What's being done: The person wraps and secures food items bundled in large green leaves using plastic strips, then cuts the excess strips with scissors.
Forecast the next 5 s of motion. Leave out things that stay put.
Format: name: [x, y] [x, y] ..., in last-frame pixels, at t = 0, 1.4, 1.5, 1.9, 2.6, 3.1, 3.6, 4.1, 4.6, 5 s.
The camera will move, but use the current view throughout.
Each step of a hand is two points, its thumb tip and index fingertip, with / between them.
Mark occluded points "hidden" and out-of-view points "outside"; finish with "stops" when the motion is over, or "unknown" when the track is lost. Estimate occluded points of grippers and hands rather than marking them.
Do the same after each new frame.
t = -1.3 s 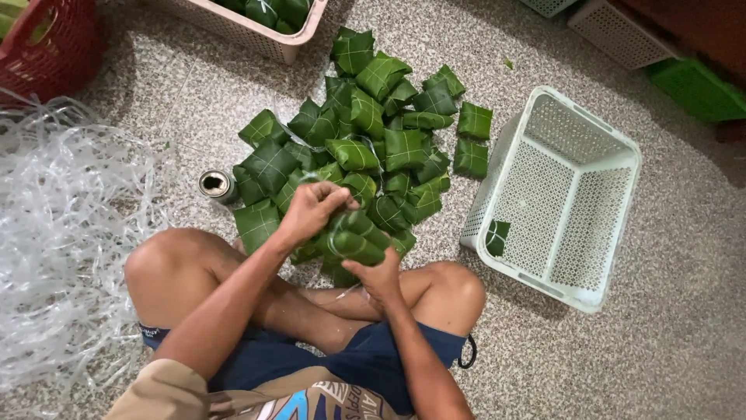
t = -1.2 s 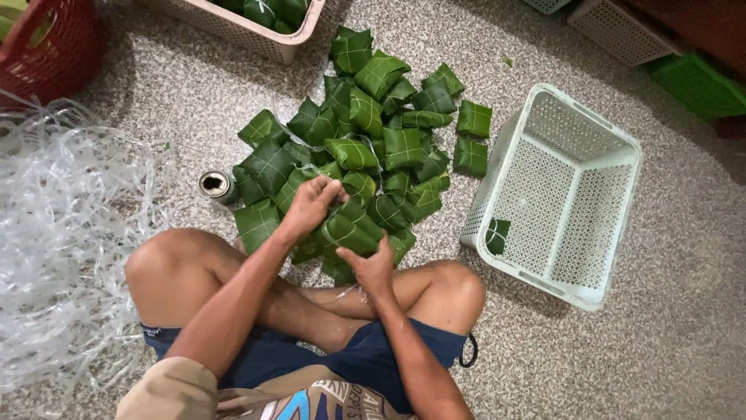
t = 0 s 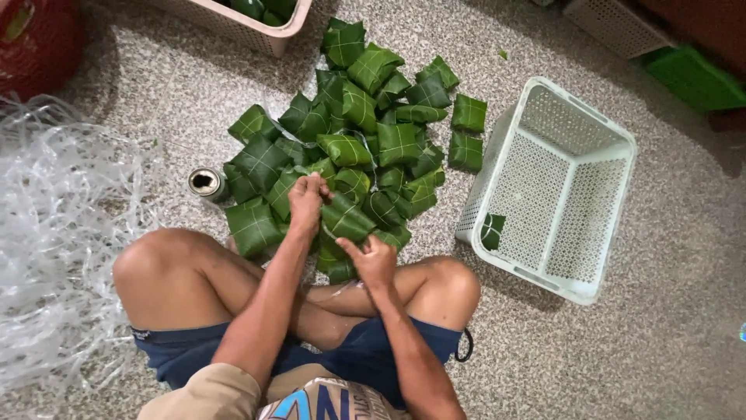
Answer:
stacked bundle of green leaf packets: [346, 219] [348, 238] [344, 275] [274, 269] [355, 230] [344, 222] [360, 227] stops
white plastic tying strip: [328, 230] [355, 232] [355, 256] [277, 260] [358, 228] [350, 225] [359, 227] [351, 209] [405, 169] [386, 203]
left hand: [312, 173]/[319, 182] [335, 259]/[336, 226] [338, 293]/[332, 254] [281, 292]/[269, 252] [362, 200]/[337, 204] [319, 201]/[325, 205] [356, 215]/[357, 212] [354, 217]/[353, 216] [358, 209]/[354, 220] [361, 211]/[355, 220]
right hand: [335, 242]/[362, 258] [360, 240]/[383, 246] [364, 245]/[382, 257] [319, 275]/[311, 260] [358, 231]/[362, 252] [354, 227]/[362, 253] [364, 232]/[371, 247] [348, 199]/[353, 204] [483, 127]/[495, 121] [369, 206]/[370, 205]

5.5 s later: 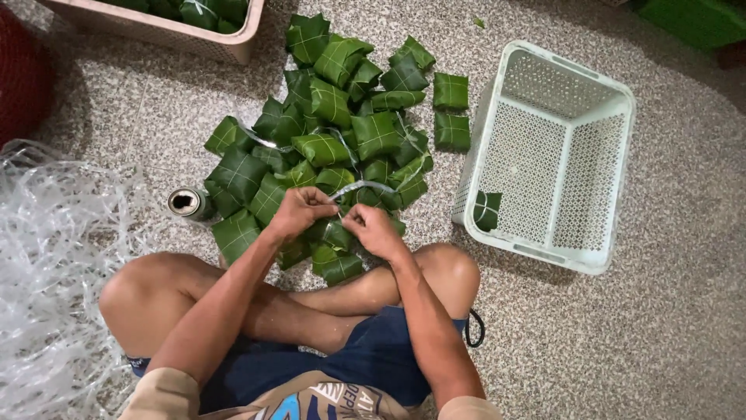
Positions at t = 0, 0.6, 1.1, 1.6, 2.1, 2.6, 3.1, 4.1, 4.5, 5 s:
white plastic tying strip: [359, 187] [352, 194] [355, 183] [349, 172] [366, 215] [347, 199] [342, 179] [370, 190] [343, 201] [347, 207]
right hand: [343, 222]/[348, 224] [348, 197]/[346, 207] [344, 226]/[351, 228] [344, 199]/[344, 207] [344, 203]/[340, 205] [355, 220]/[362, 223] [339, 209]/[341, 217] [369, 205]/[363, 216] [349, 212]/[346, 198] [339, 219]/[340, 216]

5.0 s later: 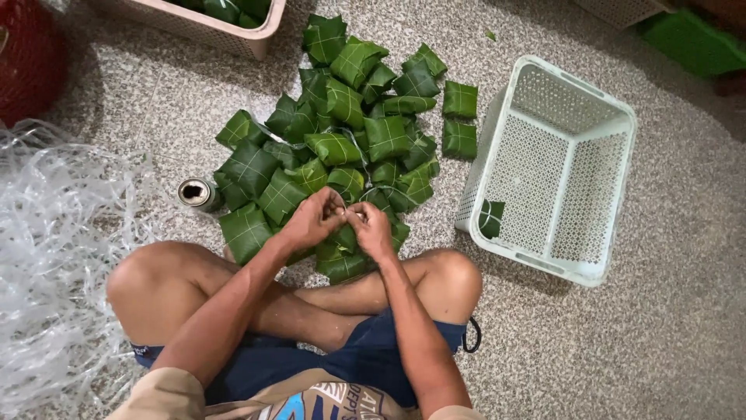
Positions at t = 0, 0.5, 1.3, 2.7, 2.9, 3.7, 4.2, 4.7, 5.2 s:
stacked bundle of green leaf packets: [344, 234] [344, 234] [344, 234] [350, 220] [345, 226] [337, 224] stops
white plastic tying strip: [353, 205] [358, 200] [355, 202] [360, 210] [368, 212] [362, 182] [362, 173] [338, 215] [338, 215]
black scissors: [471, 336] [471, 336] [471, 336] [471, 336] [480, 338] [508, 343] [377, 235] [458, 268] [490, 321]
left hand: [343, 218]/[340, 207] [338, 216]/[335, 212] [342, 215]/[337, 214] [346, 222]/[341, 200] [357, 219]/[355, 208] [359, 189]/[353, 185] [364, 195]/[361, 185] [294, 192]/[275, 147] [181, 395]/[189, 338]
right hand: [345, 216]/[346, 214] [346, 220]/[346, 219] [348, 215]/[346, 216] [439, 246]/[442, 228] [479, 310]/[483, 306] [487, 354]/[493, 351] [373, 263]/[399, 234] [443, 281]/[468, 264] [494, 334]/[486, 327]

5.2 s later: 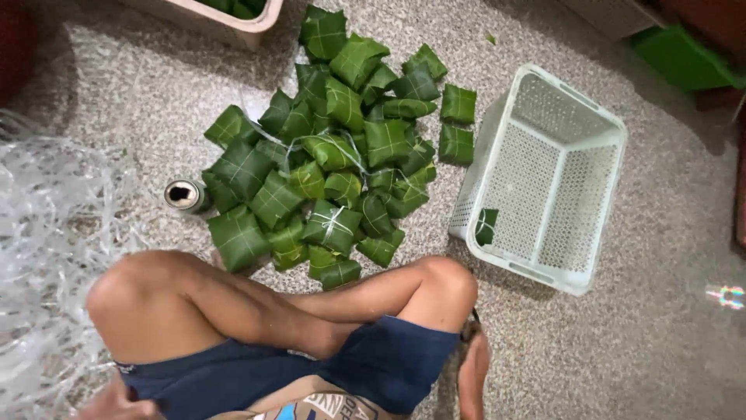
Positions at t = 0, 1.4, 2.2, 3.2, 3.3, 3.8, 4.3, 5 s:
white plastic tying strip: [332, 222] [332, 222] [317, 221] [316, 222] [317, 221] [331, 230] [316, 211] [309, 221]
black scissors: [471, 324] [468, 330] [336, 288] [335, 277] [336, 277] [345, 267] [337, 283] [327, 281]
left hand: [150, 406]/[158, 343] [317, 243]/[335, 197] [307, 235]/[330, 200] [312, 245]/[335, 197] [311, 246]/[334, 197] [319, 248]/[338, 209] [307, 229]/[326, 186] [297, 228]/[332, 196]
right hand: [474, 337]/[466, 329] [463, 330]/[466, 324] [343, 286]/[336, 297] [337, 300]/[336, 285] [338, 299]/[336, 284] [346, 297]/[345, 281] [347, 299]/[336, 284] [334, 303]/[332, 290]

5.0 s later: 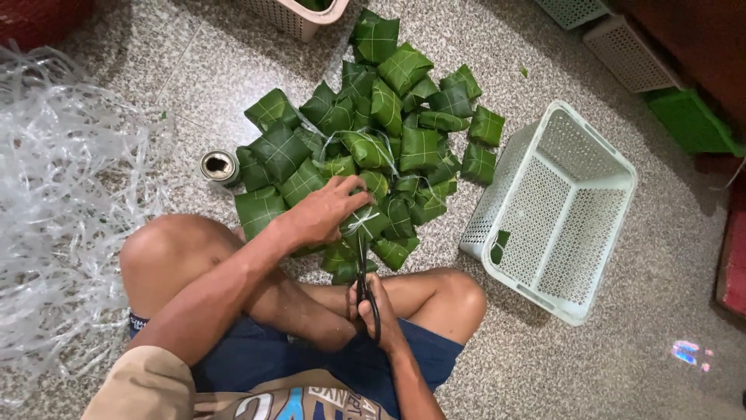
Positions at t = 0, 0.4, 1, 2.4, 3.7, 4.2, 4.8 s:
white plastic tying strip: [361, 222] [365, 222] [371, 225] [352, 227] [358, 241] [353, 221] [355, 217]
black scissors: [362, 281] [366, 281] [376, 287] [361, 282] [370, 272] [398, 270] [374, 271]
left hand: [330, 225]/[369, 199] [336, 239]/[374, 202] [341, 235]/[367, 207] [339, 244]/[343, 200] [340, 254]/[352, 217] [365, 245]/[342, 208] [337, 237]/[339, 215]
right hand: [363, 303]/[355, 290] [362, 314]/[357, 284] [365, 320]/[367, 293] [372, 288]/[345, 296] [373, 291]/[359, 286] [412, 283]/[378, 276] [389, 269]/[362, 295]

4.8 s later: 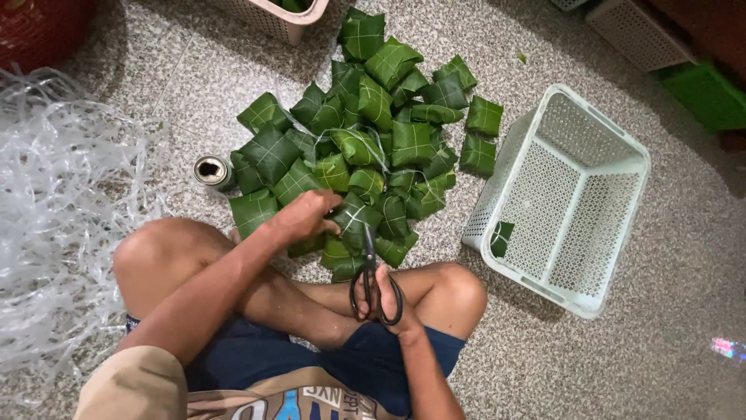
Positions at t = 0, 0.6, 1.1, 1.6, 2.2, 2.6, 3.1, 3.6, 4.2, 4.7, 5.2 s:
stacked bundle of green leaf packets: [356, 219] [360, 219] [359, 218] [355, 224] [396, 254] [549, 248] [528, 256] stops
white plastic tying strip: [353, 216] [354, 215] [350, 217] [348, 222] [385, 253] [425, 255] [478, 256] [533, 258] [533, 258] [533, 258] hidden
black scissors: [372, 268] [365, 270] [362, 266] [452, 319] [471, 357] stops
green leaf-wrapped packet: hidden hidden hidden hidden [314, 236] [314, 236] [314, 236] [306, 184] [325, 191] [362, 236] [351, 235]
green leaf-wrapped packet: [343, 261] [343, 261] [343, 261] [343, 261] [343, 261] [343, 261] [343, 261] [343, 261] [352, 222] [380, 250] hidden
left hand: [335, 237]/[337, 214] [343, 220]/[337, 224] [343, 229]/[334, 220] [340, 240]/[341, 219] [395, 287]/[401, 226] [383, 246]/[392, 218] [336, 282]/[382, 273] [301, 196]/[311, 175] [310, 179]/[328, 180] [344, 252]/[370, 215] [336, 240]/[355, 205]
right hand: [385, 265]/[360, 292] [364, 263]/[356, 294] [364, 253]/[353, 292] [465, 328]/[438, 307] [493, 341]/[507, 334] [525, 236]/[586, 241] [538, 226]/[551, 227] [356, 268]/[347, 237] [339, 242]/[364, 199] [388, 246]/[392, 230] [358, 258]/[371, 234]

